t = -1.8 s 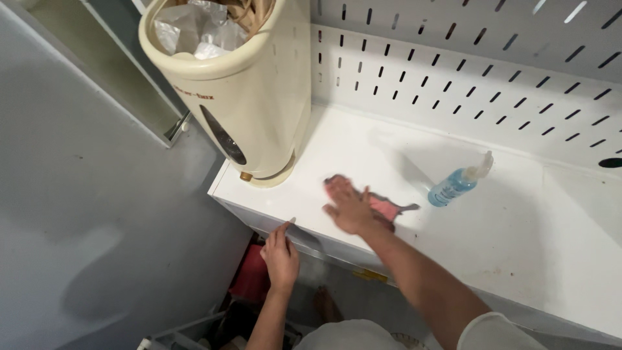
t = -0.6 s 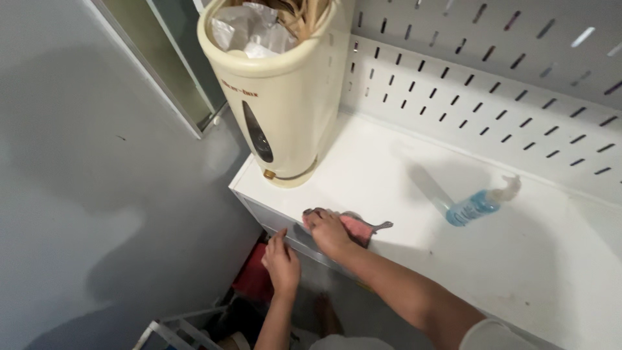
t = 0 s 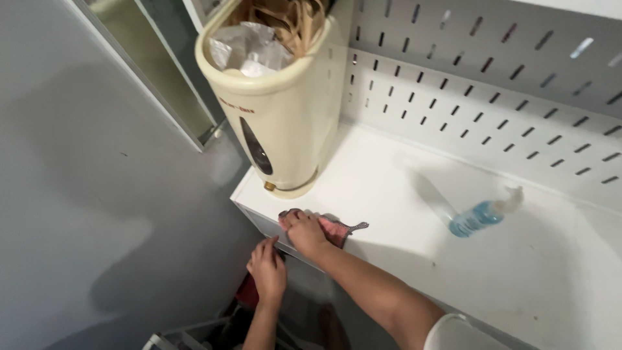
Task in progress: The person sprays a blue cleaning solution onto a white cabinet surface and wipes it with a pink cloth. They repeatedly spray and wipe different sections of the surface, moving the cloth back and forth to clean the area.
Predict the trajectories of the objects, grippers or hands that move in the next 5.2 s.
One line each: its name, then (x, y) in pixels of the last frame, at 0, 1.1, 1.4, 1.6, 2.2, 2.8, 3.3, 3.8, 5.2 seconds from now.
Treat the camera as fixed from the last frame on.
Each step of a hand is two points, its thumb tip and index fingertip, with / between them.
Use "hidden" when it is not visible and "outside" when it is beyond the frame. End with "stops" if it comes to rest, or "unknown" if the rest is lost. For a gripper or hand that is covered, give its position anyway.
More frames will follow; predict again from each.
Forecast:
pink cloth with gray trim: (326, 227) (411, 266) (401, 248) (387, 257) (419, 252) (398, 252) (427, 224) (414, 206) (477, 305)
blue spray bottle: (479, 218) (479, 218) (479, 218) (479, 218) (479, 218) (479, 218) (479, 218) (479, 218) (435, 234)
left hand: (275, 254)/(276, 238) (340, 251)/(318, 234) (340, 251)/(318, 236) (342, 249)/(320, 241) (341, 252)/(324, 244) (338, 254)/(323, 246) (335, 252)/(322, 248) (333, 252)/(321, 249) (336, 255)/(326, 248)
right hand: (289, 230)/(284, 220) (391, 248)/(393, 229) (379, 229)/(382, 208) (365, 242)/(362, 221) (409, 237)/(413, 213) (370, 258)/(350, 238) (411, 217)/(410, 191) (378, 207)/(367, 187) (421, 200)/(419, 188)

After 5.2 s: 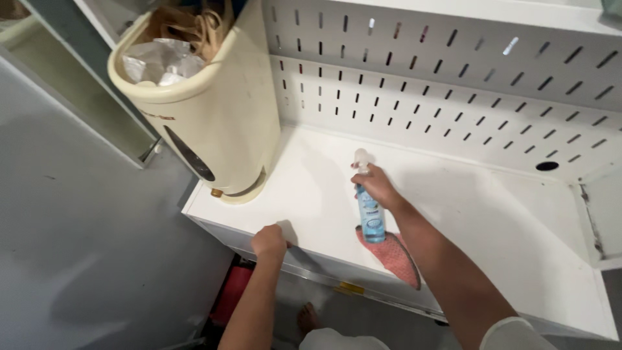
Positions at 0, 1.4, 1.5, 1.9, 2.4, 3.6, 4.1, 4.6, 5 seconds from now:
pink cloth with gray trim: (392, 255) (392, 255) (392, 255) (392, 255) (392, 255) (389, 232) (359, 221) (300, 214) (330, 176)
blue spray bottle: (370, 208) (335, 256) (341, 255) (374, 246) (423, 229) (475, 229) stops
left hand: (289, 244)/(279, 239) (286, 240)/(276, 234) (286, 239)/(275, 234) (286, 240)/(276, 235) (292, 240)/(281, 235) (345, 205)/(342, 200) (292, 222)/(288, 215) (260, 232)/(230, 223) (260, 232)/(241, 228)
right hand: (354, 179)/(352, 170) (308, 229)/(309, 226) (316, 230)/(312, 222) (355, 215)/(351, 211) (416, 199)/(419, 179) (403, 248)/(404, 237) (348, 243)/(340, 224) (301, 237)/(288, 222) (333, 182)/(329, 164)

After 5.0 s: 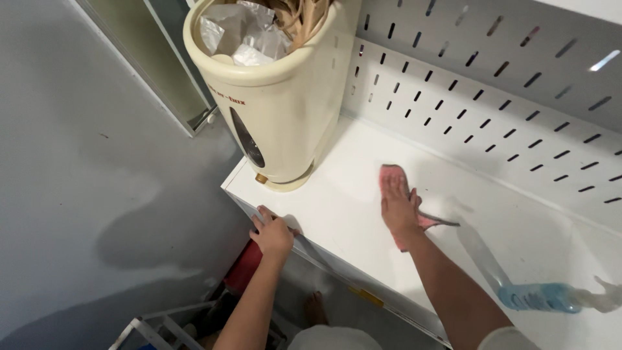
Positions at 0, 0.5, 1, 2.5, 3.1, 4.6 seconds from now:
pink cloth with gray trim: (400, 204) (329, 224) (409, 198) (431, 209) (369, 170) (366, 158)
left hand: (297, 233)/(278, 222) (294, 236)/(277, 219) (296, 236)/(281, 221) (311, 216)/(303, 194) (311, 216)/(301, 193) (310, 214)/(298, 190)
right hand: (384, 198)/(384, 178) (319, 240)/(298, 222) (398, 202)/(396, 182) (392, 207)/(415, 188) (336, 178)/(342, 159) (356, 173)/(358, 151)

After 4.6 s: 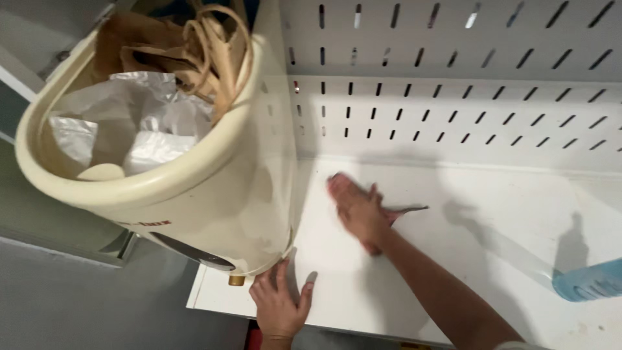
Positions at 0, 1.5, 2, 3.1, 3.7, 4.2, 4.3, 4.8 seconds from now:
pink cloth with gray trim: (360, 209) (359, 272) (297, 299) (251, 292) (320, 286) (315, 302) (324, 313) (437, 342)
left hand: (308, 283)/(282, 259) (276, 314)/(219, 306) (261, 322)/(231, 297) (222, 346)/(210, 330) (264, 301)/(218, 300) (265, 306)/(224, 298) (265, 305)/(224, 300) (365, 314)/(366, 300)
right hand: (339, 208)/(331, 183) (320, 287)/(323, 245) (267, 337)/(258, 291) (241, 314)/(211, 306) (303, 283)/(284, 262) (304, 305)/(271, 305) (309, 323)/(280, 323) (432, 316)/(401, 286)

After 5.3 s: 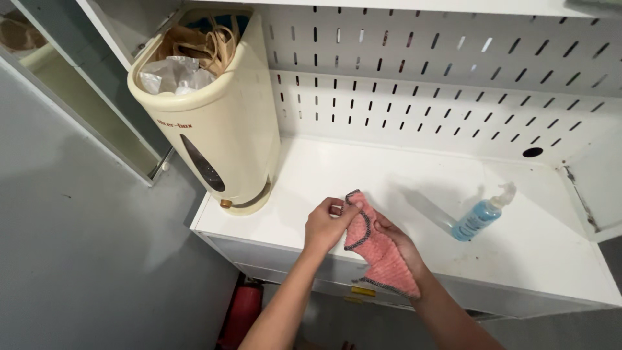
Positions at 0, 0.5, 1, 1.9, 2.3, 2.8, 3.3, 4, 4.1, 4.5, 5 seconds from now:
pink cloth with gray trim: (377, 245) (391, 254) (358, 205) (359, 238) (353, 236) (330, 231) (343, 226) (333, 232) (323, 232) (300, 228) (306, 220)
blue spray bottle: (479, 219) (479, 219) (479, 219) (479, 219) (479, 219) (479, 219) (479, 219) (427, 224) (405, 221) (382, 213) (394, 252)
left hand: (357, 208)/(342, 209) (351, 214)/(357, 210) (352, 183)/(359, 178) (342, 215)/(345, 204) (334, 229)/(319, 222) (314, 223)/(316, 228) (336, 217)/(335, 221) (325, 224)/(321, 229) (316, 225)/(312, 230) (292, 220)/(289, 225) (298, 212)/(294, 217)
right hand: (376, 221)/(361, 206) (403, 244)/(391, 242) (396, 200)/(392, 188) (388, 227)/(393, 217) (378, 230)/(385, 225) (328, 225)/(328, 213) (427, 221)/(459, 214) (420, 186)/(425, 178) (390, 183)/(392, 179) (360, 177)/(361, 180) (364, 215)/(368, 218)

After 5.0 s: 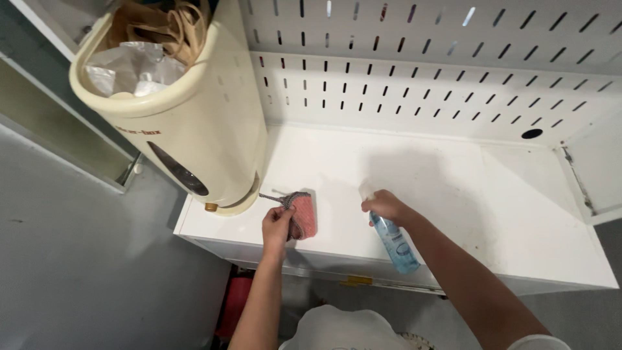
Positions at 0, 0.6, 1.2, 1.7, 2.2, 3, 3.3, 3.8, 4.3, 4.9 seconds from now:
pink cloth with gray trim: (301, 215) (311, 210) (335, 207) (328, 209) (329, 211) (299, 219) (320, 214) (371, 221) (374, 215) (399, 178)
blue spray bottle: (393, 239) (422, 254) (418, 229) (406, 207) (413, 219) (414, 237) (458, 196) (465, 199) stops
left hand: (292, 207)/(288, 212) (301, 202)/(298, 206) (326, 199)/(321, 203) (319, 201)/(314, 207) (319, 204)/(315, 208) (285, 215)/(283, 222) (308, 209)/(305, 212) (362, 213)/(357, 216) (370, 211)/(362, 211) (322, 220)/(320, 214)
right hand: (363, 207)/(367, 209) (388, 218)/(392, 223) (397, 191)/(395, 188) (387, 168)/(393, 174) (380, 184)/(386, 190) (381, 214)/(379, 205) (450, 180)/(467, 162) (468, 190)/(512, 158) (398, 219)/(397, 204) (400, 185)/(393, 173)

